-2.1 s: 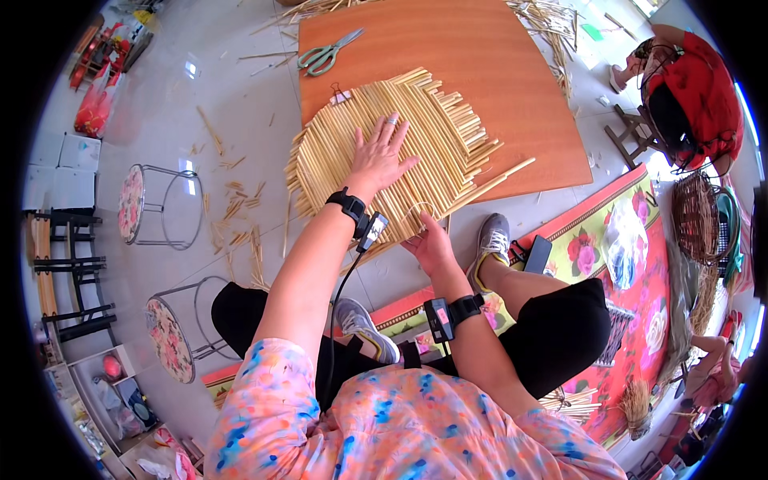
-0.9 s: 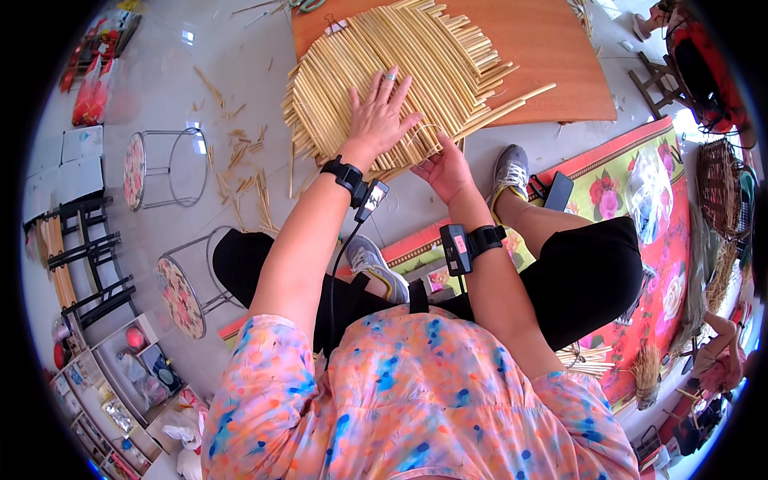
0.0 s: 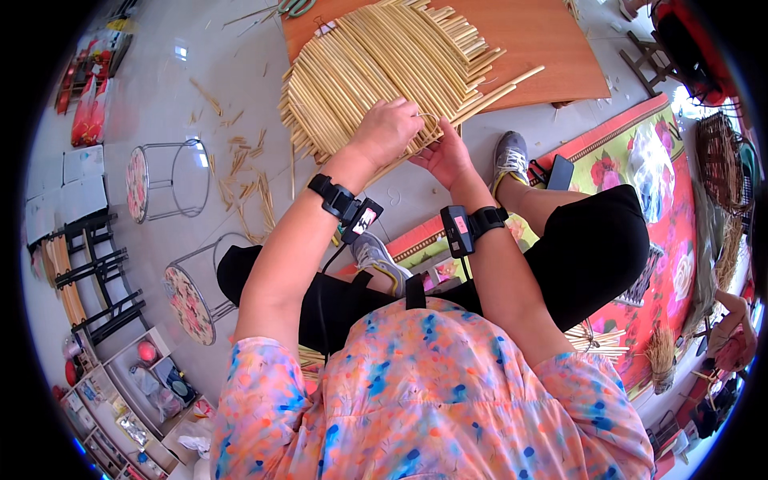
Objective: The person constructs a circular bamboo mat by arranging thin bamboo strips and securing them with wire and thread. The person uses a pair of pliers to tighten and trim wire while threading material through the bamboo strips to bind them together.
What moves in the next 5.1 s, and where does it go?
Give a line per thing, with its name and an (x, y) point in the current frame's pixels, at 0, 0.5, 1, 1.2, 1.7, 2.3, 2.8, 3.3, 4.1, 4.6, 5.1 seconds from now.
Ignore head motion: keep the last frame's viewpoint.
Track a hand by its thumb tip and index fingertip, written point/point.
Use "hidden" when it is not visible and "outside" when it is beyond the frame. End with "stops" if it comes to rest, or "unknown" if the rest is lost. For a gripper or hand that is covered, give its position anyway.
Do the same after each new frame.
round bamboo strip mat: (382, 82) (380, 82) (381, 79) (386, 82) (387, 69) (382, 64) (377, 68) stops
thin white thread: (427, 119) (408, 116) (408, 116) (408, 116) (408, 116) (408, 116) (408, 116) (394, 116) stops
left hand: (413, 132)/(416, 126) (398, 175)/(396, 125) (386, 153)/(396, 122) (394, 154)/(403, 124) (359, 134)/(379, 104) (356, 146)/(351, 100) (352, 144)/(343, 126) (383, 148)/(385, 151) (384, 152)/(388, 154) (387, 161)/(392, 161) (382, 161)/(384, 165)

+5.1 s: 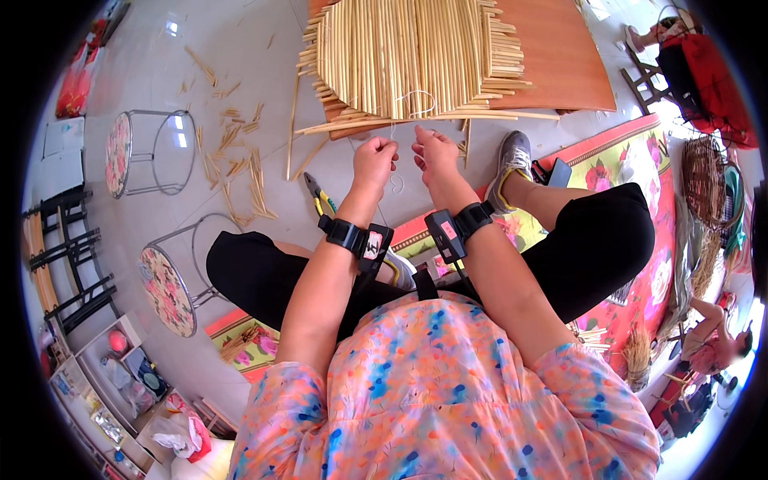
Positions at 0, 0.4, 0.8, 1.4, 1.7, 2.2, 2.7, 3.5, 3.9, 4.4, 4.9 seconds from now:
thin white thread: (414, 106) (447, 102) (487, 102) (494, 102) (490, 105) (495, 105) (490, 104) (445, 103) (420, 105) (378, 120) (369, 125)
left hand: (397, 145)/(398, 149) (407, 141)/(399, 135) (429, 130)/(425, 127) (427, 124)/(420, 128) (424, 133)/(422, 143) (430, 129)/(432, 137) (434, 141)/(433, 151) (389, 133)/(381, 137) (389, 139)/(386, 144) (390, 135)/(392, 133) (357, 155)/(351, 152)
right hand: (416, 128)/(422, 133) (439, 117)/(441, 122) (443, 110)/(441, 120) (433, 114)/(432, 120) (434, 112)/(434, 121) (424, 119)/(423, 127) (424, 118)/(421, 119) (429, 117)/(426, 121) (434, 118)/(433, 120) (440, 115)/(437, 117) (441, 112)/(439, 117)

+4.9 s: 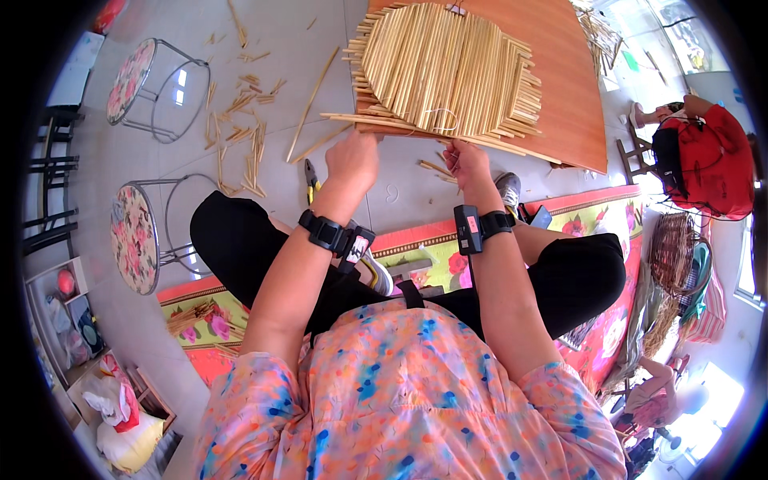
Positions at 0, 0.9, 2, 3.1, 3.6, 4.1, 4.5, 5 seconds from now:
left hand: (373, 153)/(367, 149) (455, 141)/(455, 146) (439, 149)/(438, 156) (444, 158)/(441, 159) (404, 138)/(398, 143) (413, 140)/(415, 143) stops
right hand: (455, 138)/(452, 141) (455, 150)/(451, 158) (442, 141)/(434, 146) (440, 138)/(435, 141) (451, 137)/(445, 142) (460, 142)/(454, 145) (431, 143)/(429, 146) (417, 127)/(418, 132)

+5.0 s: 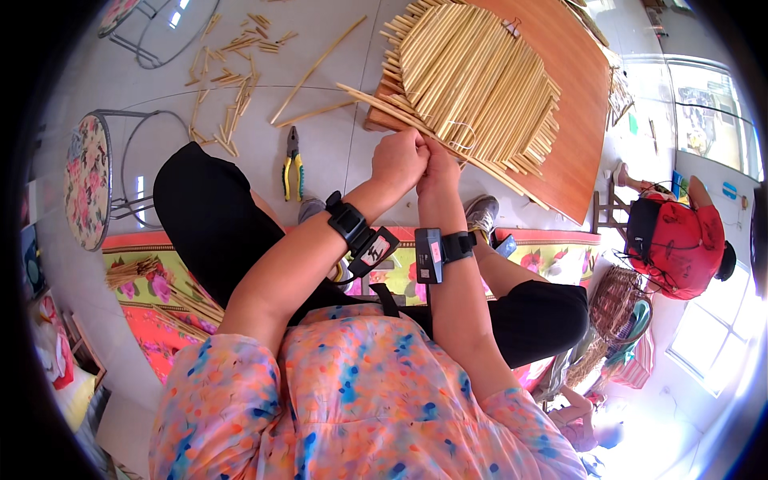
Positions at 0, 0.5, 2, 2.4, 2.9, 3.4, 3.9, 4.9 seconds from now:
left hand: (425, 147)/(420, 148) (418, 157)/(415, 160) (413, 157)/(411, 158) (408, 155)/(405, 154) (430, 155)/(461, 122) (426, 154)/(461, 135) (426, 146)/(460, 135) (420, 144)/(459, 138)
right hand: (430, 132)/(428, 136) (430, 135)/(429, 140) (425, 130)/(424, 137) (436, 157)/(439, 158) (439, 155)/(451, 158) (438, 149)/(443, 149) (439, 152)/(435, 155) (445, 153)/(440, 153)

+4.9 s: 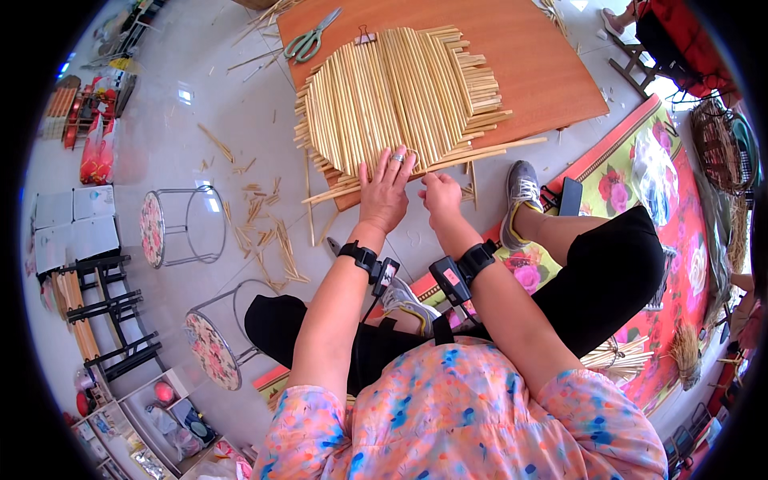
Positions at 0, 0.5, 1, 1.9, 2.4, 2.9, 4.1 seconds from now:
thin white thread: (415, 162) (420, 159) (420, 162) (397, 160) stops
left hand: (397, 187)/(415, 158) (398, 185)/(421, 156) (398, 184)/(421, 157) (401, 182)/(422, 156) (405, 185)/(423, 157) (397, 184)/(400, 158) (399, 191)/(389, 152)
right hand: (425, 173)/(424, 176) (429, 175)/(430, 178) (431, 173)/(426, 175) (474, 79)/(478, 77) (404, 131)/(403, 108) (403, 134)/(404, 109) (401, 139)/(405, 107)

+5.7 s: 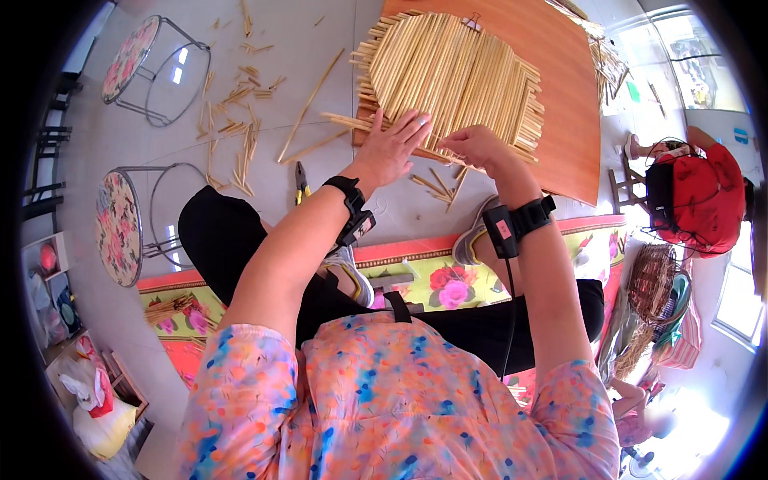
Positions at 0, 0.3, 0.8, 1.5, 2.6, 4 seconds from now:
round bamboo strip mat: (446, 86) (446, 86) (446, 88) (446, 92) (472, 96) (472, 96)
thin white thread: (436, 146) (447, 149) (455, 165) (451, 182) (472, 147) (488, 127)
right hand: (441, 145)/(443, 150) (457, 144)/(460, 147) (480, 169)/(482, 170) (484, 189)/(481, 192) (496, 155)/(487, 158) (504, 107)/(503, 111)

